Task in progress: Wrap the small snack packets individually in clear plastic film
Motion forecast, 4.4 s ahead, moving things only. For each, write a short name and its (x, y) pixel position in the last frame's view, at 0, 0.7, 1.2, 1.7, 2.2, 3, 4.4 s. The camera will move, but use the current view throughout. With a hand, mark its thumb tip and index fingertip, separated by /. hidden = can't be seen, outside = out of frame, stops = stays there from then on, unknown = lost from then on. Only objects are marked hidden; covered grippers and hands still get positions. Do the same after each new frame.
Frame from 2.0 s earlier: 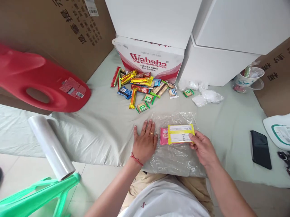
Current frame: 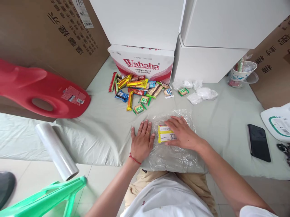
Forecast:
yellow and pink snack packets: (169, 133) (170, 133) (169, 138) (169, 138) (164, 138) stops
clear plastic film sheet: (174, 146) (174, 142) (173, 146) (174, 147) (164, 139) (168, 135) (171, 132)
left hand: (153, 134)/(152, 123) (158, 121)/(157, 106) (154, 153)/(164, 144) (156, 150)/(166, 145) (150, 149)/(159, 146) (147, 140)/(145, 133) (158, 137)/(163, 134)
right hand: (167, 140)/(164, 122) (174, 119)/(173, 120) (190, 144)/(182, 143) (190, 158)/(185, 161) (162, 125)/(164, 128) (174, 115)/(175, 119) (166, 137)/(160, 130)

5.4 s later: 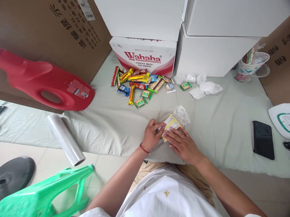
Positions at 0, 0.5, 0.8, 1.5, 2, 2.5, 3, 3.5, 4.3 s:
yellow and pink snack packets: (171, 127) (171, 127) (171, 127) (168, 124) (166, 125) (168, 128) (169, 129) (174, 137) (179, 135)
clear plastic film sheet: (174, 123) (173, 125) (172, 124) (168, 125) (167, 124) (169, 128) (170, 128) (175, 137) (180, 135)
left hand: (164, 127)/(167, 124) (166, 129)/(166, 124) (167, 129)/(166, 124) (160, 127)/(162, 124) (163, 141)/(167, 130) (163, 139)/(168, 131) (165, 135)/(165, 126) (175, 129)/(170, 125) (166, 119)/(165, 117)
right hand: (171, 146)/(163, 139) (178, 115)/(182, 116) (176, 112)/(179, 114) (164, 135)/(164, 125) (167, 139)/(163, 130) (173, 140)/(165, 125) (177, 135)/(169, 129) (179, 130)/(176, 123) (183, 127)/(177, 122)

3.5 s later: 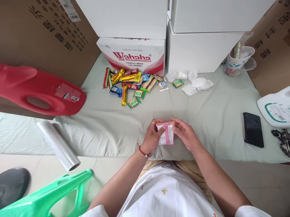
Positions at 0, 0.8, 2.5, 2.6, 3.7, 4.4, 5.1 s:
yellow and pink snack packets: (165, 133) (171, 131) (265, 40) (252, 46) (245, 48) stops
clear plastic film sheet: (165, 133) (171, 131) (265, 40) (252, 46) (245, 48) stops
clear plastic film sheet: (189, 89) (189, 89) (189, 89) (189, 89) (192, 89) (172, 105) (173, 115)
left hand: (168, 126)/(163, 123) (158, 116)/(159, 115) (139, 139)/(139, 135) (139, 138)/(139, 134) (139, 136)/(141, 135) (162, 102)/(159, 107) (171, 111)/(169, 115)
right hand: (171, 127)/(169, 120) (175, 124)/(171, 119) (280, 33)/(265, 43) (257, 45)/(253, 52) (192, 91)/(194, 92) (188, 102)/(183, 104) (183, 105)/(183, 105)

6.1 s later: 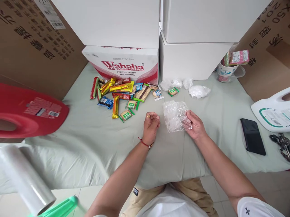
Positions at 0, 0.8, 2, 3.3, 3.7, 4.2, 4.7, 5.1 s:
clear plastic film sheet: (175, 116) (172, 113) (171, 117) (167, 121) (174, 121) (167, 120) (170, 118) (165, 119)
left hand: (159, 116)/(156, 117) (153, 114)/(150, 115) (149, 110)/(146, 116) (137, 109)/(147, 111) (166, 124)/(165, 125) (158, 114)/(157, 121) (161, 120)/(156, 118) (167, 122)/(165, 127)
right hand: (187, 112)/(187, 116) (190, 113)/(191, 113) (199, 110)/(201, 109) (178, 114)/(184, 114) (190, 100)/(194, 103) (177, 128)/(179, 129) (178, 125)/(179, 125) (167, 135)/(162, 130)

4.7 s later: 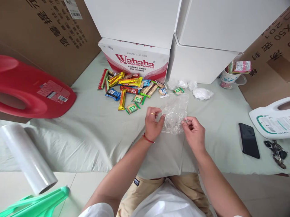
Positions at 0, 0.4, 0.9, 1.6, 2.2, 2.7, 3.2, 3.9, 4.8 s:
clear plastic film sheet: (175, 115) (171, 114) (172, 117) (174, 116) (172, 129) (172, 133) (170, 126) (169, 126) (164, 124)
left hand: (167, 115)/(162, 112) (173, 117)/(169, 122) (173, 116)/(171, 124) (164, 112)/(164, 120) (161, 131)/(161, 140) (166, 123)/(150, 109) (143, 110)/(146, 120) (148, 110)/(151, 121) (132, 123)/(125, 118)
right hand: (182, 121)/(183, 121) (172, 129)/(167, 124) (173, 122)/(173, 124) (194, 120)/(194, 122) (174, 112)/(175, 116) (171, 116)/(173, 122) (193, 116)/(193, 120) (184, 104)/(183, 105) (198, 103)/(197, 102)

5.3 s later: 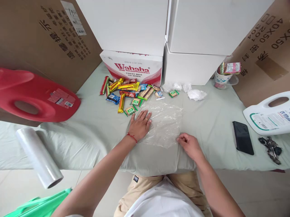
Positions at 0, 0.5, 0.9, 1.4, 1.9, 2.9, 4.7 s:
clear plastic film sheet: (162, 125) (162, 125) (160, 130) (161, 133) stops
yellow snack bar: (121, 103) (121, 103) (121, 103) (121, 103) (114, 106) (160, 120) (162, 125)
dark red snack bar: (128, 94) (128, 94) (128, 94) (128, 94) (128, 94) (158, 125) (154, 126)
left hand: (150, 120)/(152, 113) (149, 119)/(150, 111) (145, 127)/(145, 118) (148, 134)/(146, 121) stops
right hand: (177, 137)/(179, 141) (178, 146)/(171, 147) (190, 153)/(182, 153) (164, 114)/(161, 116) (121, 102)/(120, 102) (153, 126)/(159, 131) unknown

